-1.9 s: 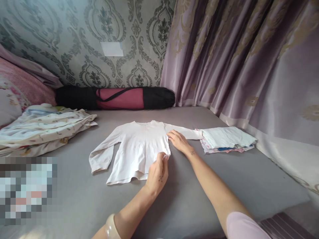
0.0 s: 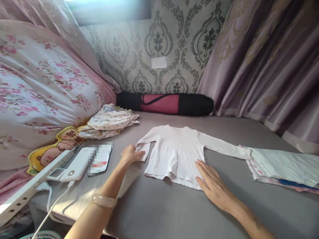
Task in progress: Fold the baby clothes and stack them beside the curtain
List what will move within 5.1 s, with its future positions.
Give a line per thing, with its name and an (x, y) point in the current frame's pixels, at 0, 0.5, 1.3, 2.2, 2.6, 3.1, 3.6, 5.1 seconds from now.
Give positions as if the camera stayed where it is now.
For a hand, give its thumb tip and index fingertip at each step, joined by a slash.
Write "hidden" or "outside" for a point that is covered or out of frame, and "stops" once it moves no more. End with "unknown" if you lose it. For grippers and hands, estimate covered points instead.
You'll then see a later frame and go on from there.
left hand: (143, 151)/(136, 152) (126, 137)/(132, 134) (126, 132)/(126, 132) (156, 135)/(155, 130) (138, 136)/(136, 130) (150, 170)/(147, 164) (151, 163)/(149, 164) (150, 141)/(152, 140)
right hand: (198, 179)/(194, 163) (198, 179)/(194, 165) (197, 179)/(194, 165) (198, 180)/(194, 165) (198, 179)/(194, 165) (206, 190)/(202, 177) (209, 181)/(204, 183) (161, 149)/(159, 142)

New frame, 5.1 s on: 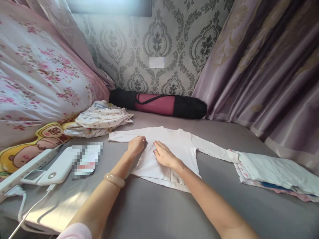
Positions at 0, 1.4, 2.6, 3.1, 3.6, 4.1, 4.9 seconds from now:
left hand: (143, 141)/(146, 141) (146, 140)/(145, 134) (145, 174)/(151, 166) (170, 181)/(170, 182) (167, 180)/(166, 184) (169, 179)/(174, 170) (137, 168)/(132, 171)
right hand: (154, 151)/(153, 143) (129, 194)/(130, 173) (196, 210)/(185, 201) (178, 182)/(177, 185) (177, 184)/(175, 188) (192, 165)/(190, 155) (208, 194)/(200, 191)

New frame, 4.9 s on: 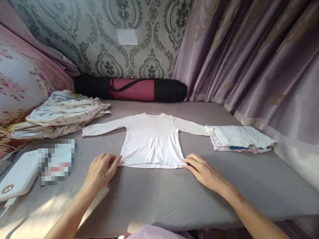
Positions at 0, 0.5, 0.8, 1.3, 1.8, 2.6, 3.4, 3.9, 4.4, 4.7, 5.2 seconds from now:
left hand: (120, 157)/(116, 162) (125, 153)/(122, 151) (124, 157)/(124, 157) (122, 157)/(123, 158) (160, 157)/(160, 145) (159, 157)/(160, 146) (162, 155)/(162, 147) (174, 124)/(175, 121) (180, 129)/(174, 118) (181, 131)/(175, 118) (179, 132)/(177, 118)
right hand: (189, 165)/(183, 165) (188, 164)/(182, 165) (191, 163)/(182, 167) (186, 161)/(188, 167) (165, 153)/(163, 141) (208, 132)/(202, 133) (208, 117)/(208, 117) (208, 113)/(209, 112) (211, 117)/(212, 113) (208, 112)/(209, 107) (187, 105)/(188, 104)

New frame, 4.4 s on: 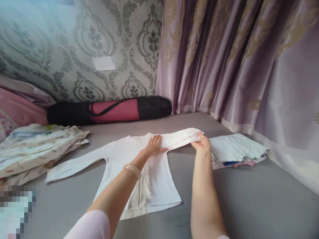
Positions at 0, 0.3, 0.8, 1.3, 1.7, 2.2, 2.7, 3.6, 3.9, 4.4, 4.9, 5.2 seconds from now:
left hand: (168, 149)/(161, 136) (169, 151)/(162, 135) (167, 152)/(164, 136) (137, 134)/(142, 137) (135, 141)/(134, 138) (130, 142)/(125, 136) (127, 145)/(132, 143) (138, 147)/(139, 141) (137, 148)/(136, 141) (137, 148)/(133, 141) (130, 149)/(129, 142) (132, 149)/(127, 141)
right hand: (197, 131)/(197, 127) (193, 127)/(193, 122) (170, 124)/(171, 122) (155, 125)/(155, 120) (164, 126)/(162, 126) (158, 137)/(156, 133) (151, 144)/(155, 137) (139, 149)/(139, 142) (143, 148)/(146, 140) (150, 146)/(155, 138) (150, 146)/(155, 138) (154, 146)/(156, 139)

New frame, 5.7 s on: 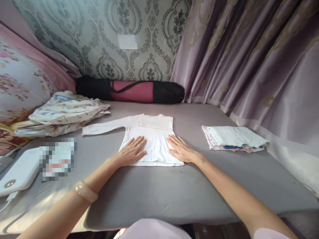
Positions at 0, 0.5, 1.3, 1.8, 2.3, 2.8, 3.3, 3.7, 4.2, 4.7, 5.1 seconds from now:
left hand: (145, 152)/(147, 141) (129, 158)/(134, 155) (130, 152)/(135, 151) (91, 126)/(87, 128) (89, 115)/(88, 117) (88, 113)/(84, 115) (103, 98)/(100, 100) (139, 91)/(141, 95) (130, 124)/(132, 117) (131, 122)/(134, 119) (138, 120)/(142, 119)
right hand: (170, 150)/(166, 139) (182, 159)/(176, 162) (154, 176)/(145, 162) (138, 127)/(134, 130) (133, 119)/(133, 116) (123, 122)/(131, 116) (127, 118)/(131, 114) (161, 112)/(152, 116) (159, 118)/(157, 114) (164, 120)/(164, 114) (144, 122)/(142, 118)

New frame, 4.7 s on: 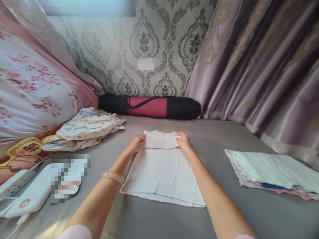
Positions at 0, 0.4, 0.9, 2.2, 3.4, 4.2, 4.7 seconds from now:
left hand: (143, 140)/(146, 136) (150, 139)/(154, 137) (153, 140)/(150, 135) (156, 141)/(151, 134) (161, 140)/(158, 133) (150, 160)/(149, 148) (137, 185)/(142, 169)
right hand: (178, 139)/(177, 132) (156, 141)/(154, 136) (157, 142)/(160, 136) (173, 145)/(172, 138) (171, 142)/(174, 135) (180, 169)/(179, 155) (194, 206)/(183, 190)

